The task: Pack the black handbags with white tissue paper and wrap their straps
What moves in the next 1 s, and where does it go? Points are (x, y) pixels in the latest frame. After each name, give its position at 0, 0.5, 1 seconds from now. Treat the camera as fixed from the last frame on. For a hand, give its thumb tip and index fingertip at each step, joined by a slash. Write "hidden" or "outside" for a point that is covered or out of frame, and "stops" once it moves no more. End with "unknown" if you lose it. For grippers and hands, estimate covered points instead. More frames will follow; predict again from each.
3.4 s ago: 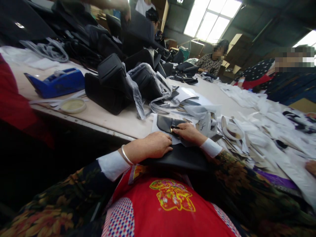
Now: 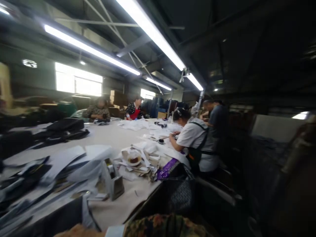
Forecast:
black flap handbag with gold clasp and white tissue: (57, 221) outside outside

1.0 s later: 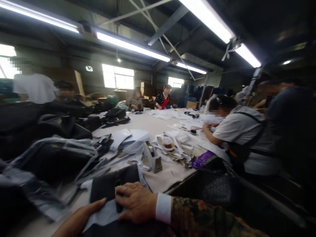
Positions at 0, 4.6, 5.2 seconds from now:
black flap handbag with gold clasp and white tissue: (116, 201) (136, 115) (136, 115)
black handbag with gold zipper and plastic-wrapped straps: hidden (62, 158) (73, 162)
left hand: (111, 196)/(113, 200) (40, 173)/(62, 150) (69, 162)/(73, 154)
right hand: (116, 224)/(114, 200) (152, 192)/(148, 188) (148, 186)/(145, 182)

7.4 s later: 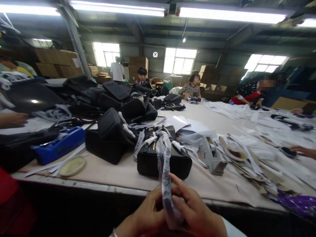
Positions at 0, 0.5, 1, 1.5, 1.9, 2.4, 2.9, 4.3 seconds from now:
black handbag with gold zipper and plastic-wrapped straps: (164, 158) (164, 158) (164, 158) (169, 161) (180, 171) (179, 169) (186, 178) (184, 173)
left hand: (178, 212)/(179, 198) (165, 233)/outside (125, 142)/(124, 147) unknown
right hand: (172, 200)/(164, 179) (167, 200)/(164, 183) (189, 175)/(189, 177) (195, 166)/(191, 161) (213, 187)/(207, 188) (206, 189)/(196, 180) (180, 204)/(175, 207) (229, 219)/(221, 231)

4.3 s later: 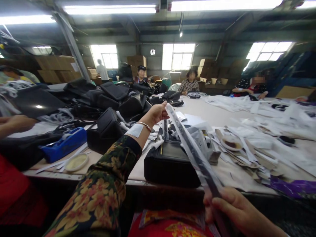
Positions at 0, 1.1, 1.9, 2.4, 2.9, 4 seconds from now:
black handbag with gold zipper and plastic-wrapped straps: (174, 161) (171, 158) (178, 157) (180, 162) (178, 156) (175, 156)
left hand: (167, 101)/(170, 105) (171, 131)/(170, 125) (172, 115)/(178, 124) (169, 137)/(170, 135) (176, 159)/(179, 161) (173, 168)/(175, 173)
right hand: (210, 197)/(205, 208) (228, 165)/(219, 169) (190, 147)/(184, 155) (195, 160)/(188, 159) (175, 163)/(176, 171) (172, 166)/(169, 170)

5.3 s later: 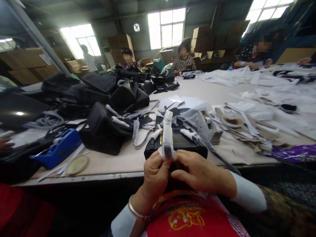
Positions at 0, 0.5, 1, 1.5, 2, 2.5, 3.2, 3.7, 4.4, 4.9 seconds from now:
black handbag with gold zipper and plastic-wrapped straps: (175, 145) (173, 148) (175, 148) (174, 147) (175, 146) (174, 151) (172, 150) (173, 149) (175, 151) (177, 167)
left hand: (173, 159)/(178, 158) (179, 172)/(183, 171) (178, 161)/(181, 165) (182, 173)/(184, 174) (170, 145)/(167, 153) (165, 125)/(159, 137) (167, 135)/(164, 141) (163, 123)/(160, 125) (158, 133)/(154, 139) (161, 163)/(160, 177)
right hand: (173, 169)/(172, 169) (170, 158)/(174, 164) (178, 168)/(179, 172) (175, 155)/(181, 162) (171, 154)/(177, 160) (162, 131)/(168, 137) (162, 126)/(169, 130) (161, 128)/(166, 132) (164, 130)/(171, 133) (173, 161)/(176, 167)

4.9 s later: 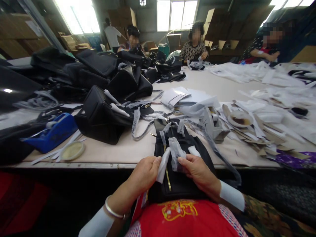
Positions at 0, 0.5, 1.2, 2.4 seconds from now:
black handbag with gold zipper and plastic-wrapped straps: (180, 165) (183, 172) (189, 168) (186, 167)
left hand: (162, 158)/(160, 173) (166, 170)/(163, 173) (179, 165)/(178, 168) (170, 156)/(170, 163)
right hand: (177, 158)/(178, 164) (171, 160)/(175, 165) (171, 161)/(174, 169) (173, 136)/(174, 139)

